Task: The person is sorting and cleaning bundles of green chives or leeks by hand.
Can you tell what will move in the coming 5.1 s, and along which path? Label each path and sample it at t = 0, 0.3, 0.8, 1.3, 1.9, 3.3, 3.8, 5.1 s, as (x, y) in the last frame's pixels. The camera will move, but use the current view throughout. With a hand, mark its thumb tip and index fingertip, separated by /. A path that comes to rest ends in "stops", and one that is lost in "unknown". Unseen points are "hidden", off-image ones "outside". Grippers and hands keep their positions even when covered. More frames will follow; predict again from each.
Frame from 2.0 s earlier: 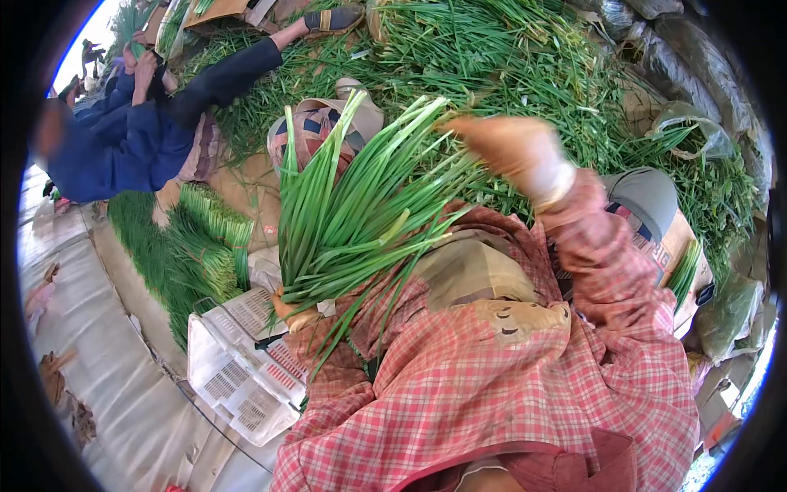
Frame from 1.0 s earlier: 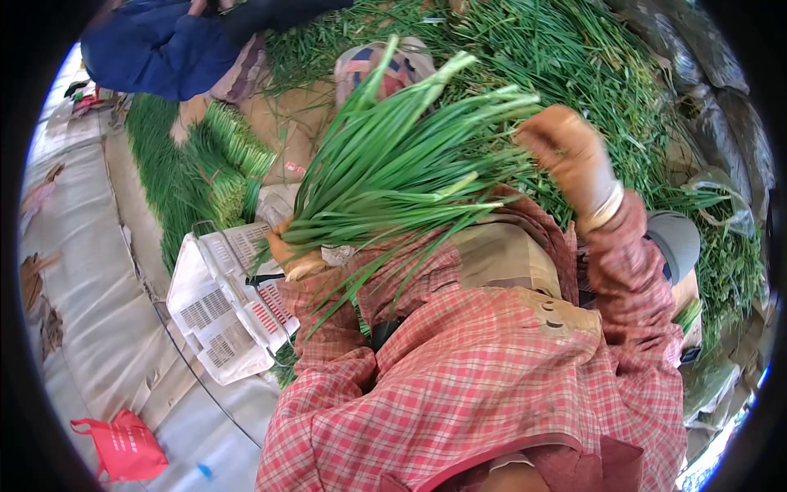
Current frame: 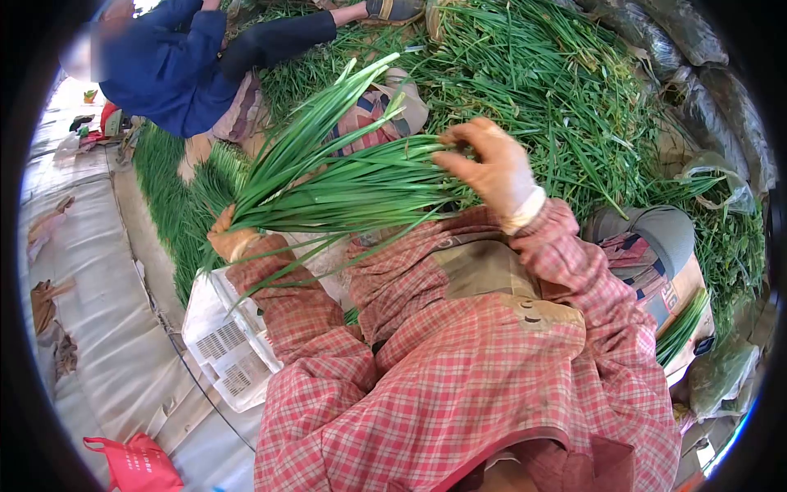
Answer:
bunch of green chives: (338, 172) (339, 176) (363, 182) (370, 181) (366, 179) (373, 183) (373, 184) (354, 177)
left hand: (234, 206)/(226, 213) (248, 219)/(234, 224) (285, 226)/(270, 231) (275, 230)/(270, 239) (260, 232)/(260, 240) (240, 225)/(253, 241) (239, 225)/(254, 240) (222, 217)/(238, 234)
right hand: (442, 157)/(453, 140) (394, 198)/(396, 190) (485, 138)/(488, 135) (544, 178)/(540, 188) (493, 159)/(498, 145) (554, 52)/(562, 45) (532, 82)/(534, 70) (419, 119)/(417, 107)

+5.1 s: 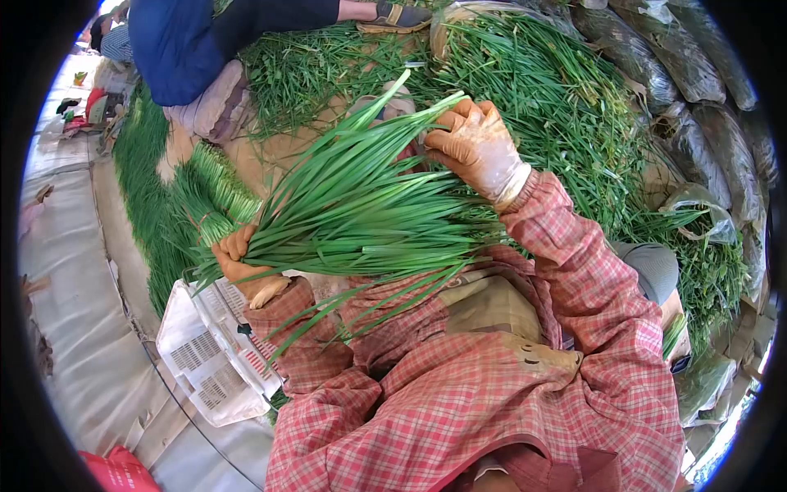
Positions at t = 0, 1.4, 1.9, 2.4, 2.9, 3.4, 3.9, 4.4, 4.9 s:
bunch of green chives: (354, 203) (606, 157) (657, 207) (630, 183) (348, 125) (367, 176) (367, 196) (380, 174) (459, 92)
left hand: (210, 238)/(228, 258) (636, 322)/(611, 304) (573, 318)/(595, 273) (619, 253)/(610, 197) (308, 216)/(294, 171) (348, 258)/(318, 219) (349, 253)/(328, 218) (348, 253)/(332, 219) (403, 176)/(384, 128)
right hand: (438, 154)/(438, 142) (597, 175)/(519, 149) (669, 202)/(638, 148) (647, 193)/(616, 130) (436, 169)/(435, 147) (380, 280)/(385, 275) (400, 194)/(376, 184) (636, 54)/(630, 45) (491, 152)/(434, 130)

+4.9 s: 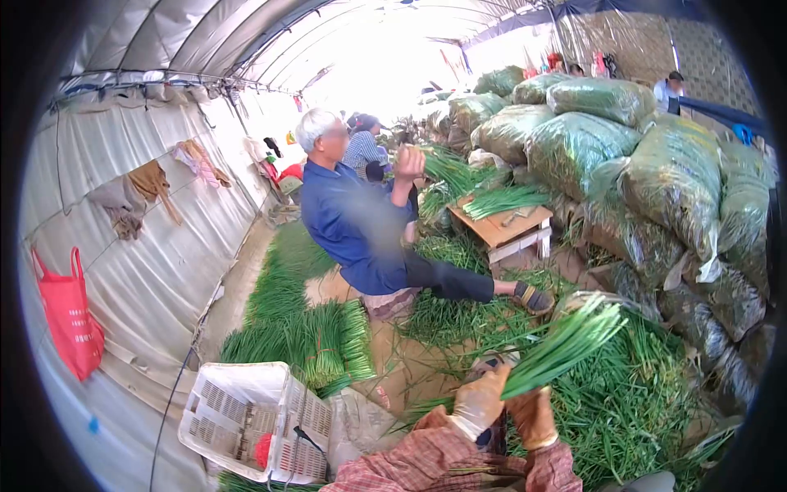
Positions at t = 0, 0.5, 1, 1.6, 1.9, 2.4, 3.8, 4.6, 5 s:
bunch of green chives: (541, 363) (635, 407) (571, 434) (571, 440) (572, 434) (565, 434) (565, 411) (565, 382) (525, 419)
left hand: (502, 393)/(505, 369) (530, 465)/(561, 435) (579, 397)/(593, 390) (571, 396)/(592, 378) (569, 399)/(594, 378) (576, 407)/(588, 392) (538, 339)/(540, 343) (573, 327)/(571, 326) (521, 366)/(545, 361)
right hand: (544, 391)/(524, 378) (642, 395)/(632, 383) (551, 448)/(601, 419) (592, 414)/(596, 412) (590, 407)/(601, 400) (579, 396)/(592, 378) (679, 342)/(666, 338) (541, 397)/(583, 344) (507, 427)/(501, 416)

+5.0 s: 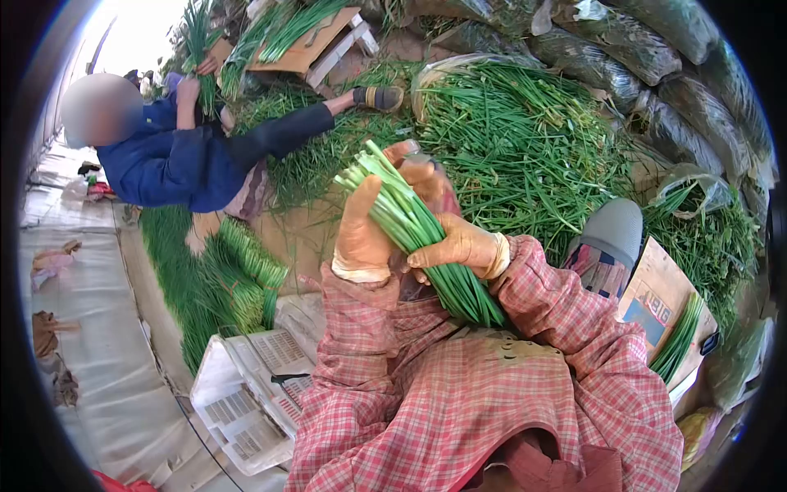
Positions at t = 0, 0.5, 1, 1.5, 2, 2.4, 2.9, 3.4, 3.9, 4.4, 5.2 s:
bunch of green chives: (430, 240) (424, 246) (369, 135) (323, 120) (638, 116) (685, 358) (656, 349) (682, 328) stops
bunch of green chives with weeds: hidden hidden hidden hidden hidden hidden (555, 92) (541, 86) (520, 86) (496, 99) (497, 137)
left hand: (364, 177)/(404, 150) (370, 176)/(377, 166) (244, 198)/(254, 199) (217, 190)/(225, 185) outside (704, 169)/(692, 146) (488, 165)/(475, 159) (540, 104)/(536, 116) (526, 113)/(528, 119) (505, 145)/(512, 148) (518, 217)/(496, 206)
right hand: (411, 265)/(396, 252) (386, 193)/(395, 182) (652, 110)/(658, 94) (549, 175)/(555, 118) (592, 194)/(632, 60) (703, 349)/(724, 324) (679, 310)/(705, 298) (572, 113)/(585, 115) (531, 125)/(537, 115) (544, 139)/(549, 125) (491, 176)/(492, 164)

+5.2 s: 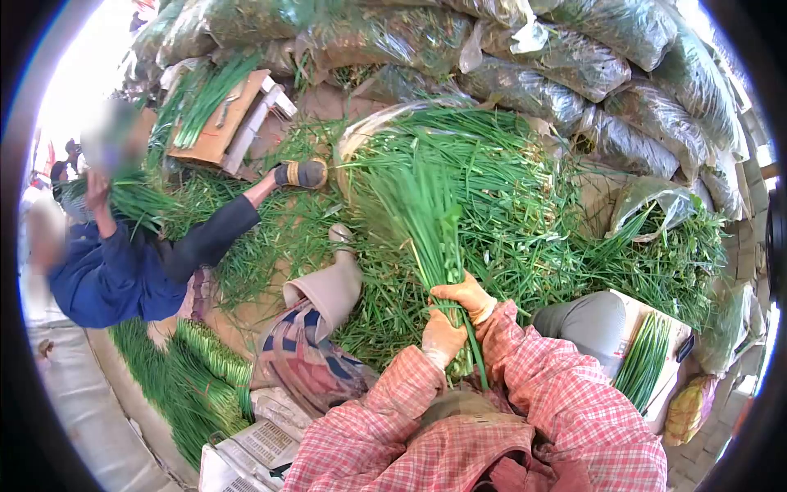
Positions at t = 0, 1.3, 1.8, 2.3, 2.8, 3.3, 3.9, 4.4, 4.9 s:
bunch of green chives with weeds: (433, 246) (364, 397) (367, 437) (388, 447) (274, 416) (228, 387) (323, 389) (295, 357) (292, 364)
left hand: (466, 321)/(442, 309) (260, 358)/(313, 256) outside/(298, 479) outside/(398, 463) outside unknown
right hand: (432, 292)/(431, 271) (473, 413)/(418, 398) (483, 403)/(445, 350) (409, 466)/(423, 424) (399, 338)/(401, 313) (523, 290)/(523, 283) (438, 390)/(394, 371) (481, 327)/(476, 320) (334, 383)/(355, 319)

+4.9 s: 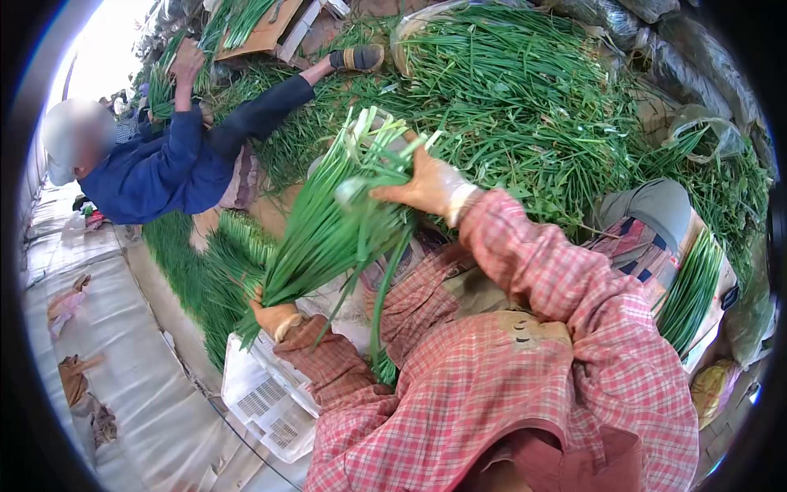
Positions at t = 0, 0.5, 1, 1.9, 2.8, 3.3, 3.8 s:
bunch of green chives with weeds: (334, 221) (359, 204) (377, 210) (366, 233) (370, 221) (357, 233) (348, 240)
left hand: (257, 290)/(259, 287) (250, 271)/(259, 274) (262, 261)/(274, 260) (231, 285)/(248, 288) (295, 275)/(299, 266) stops
right hand: (378, 194)/(409, 137) (480, 140)/(479, 123) (653, 135)/(637, 130) (481, 208)/(471, 226) (412, 184)/(386, 140) (562, 133)/(559, 122) (542, 136)/(546, 136)

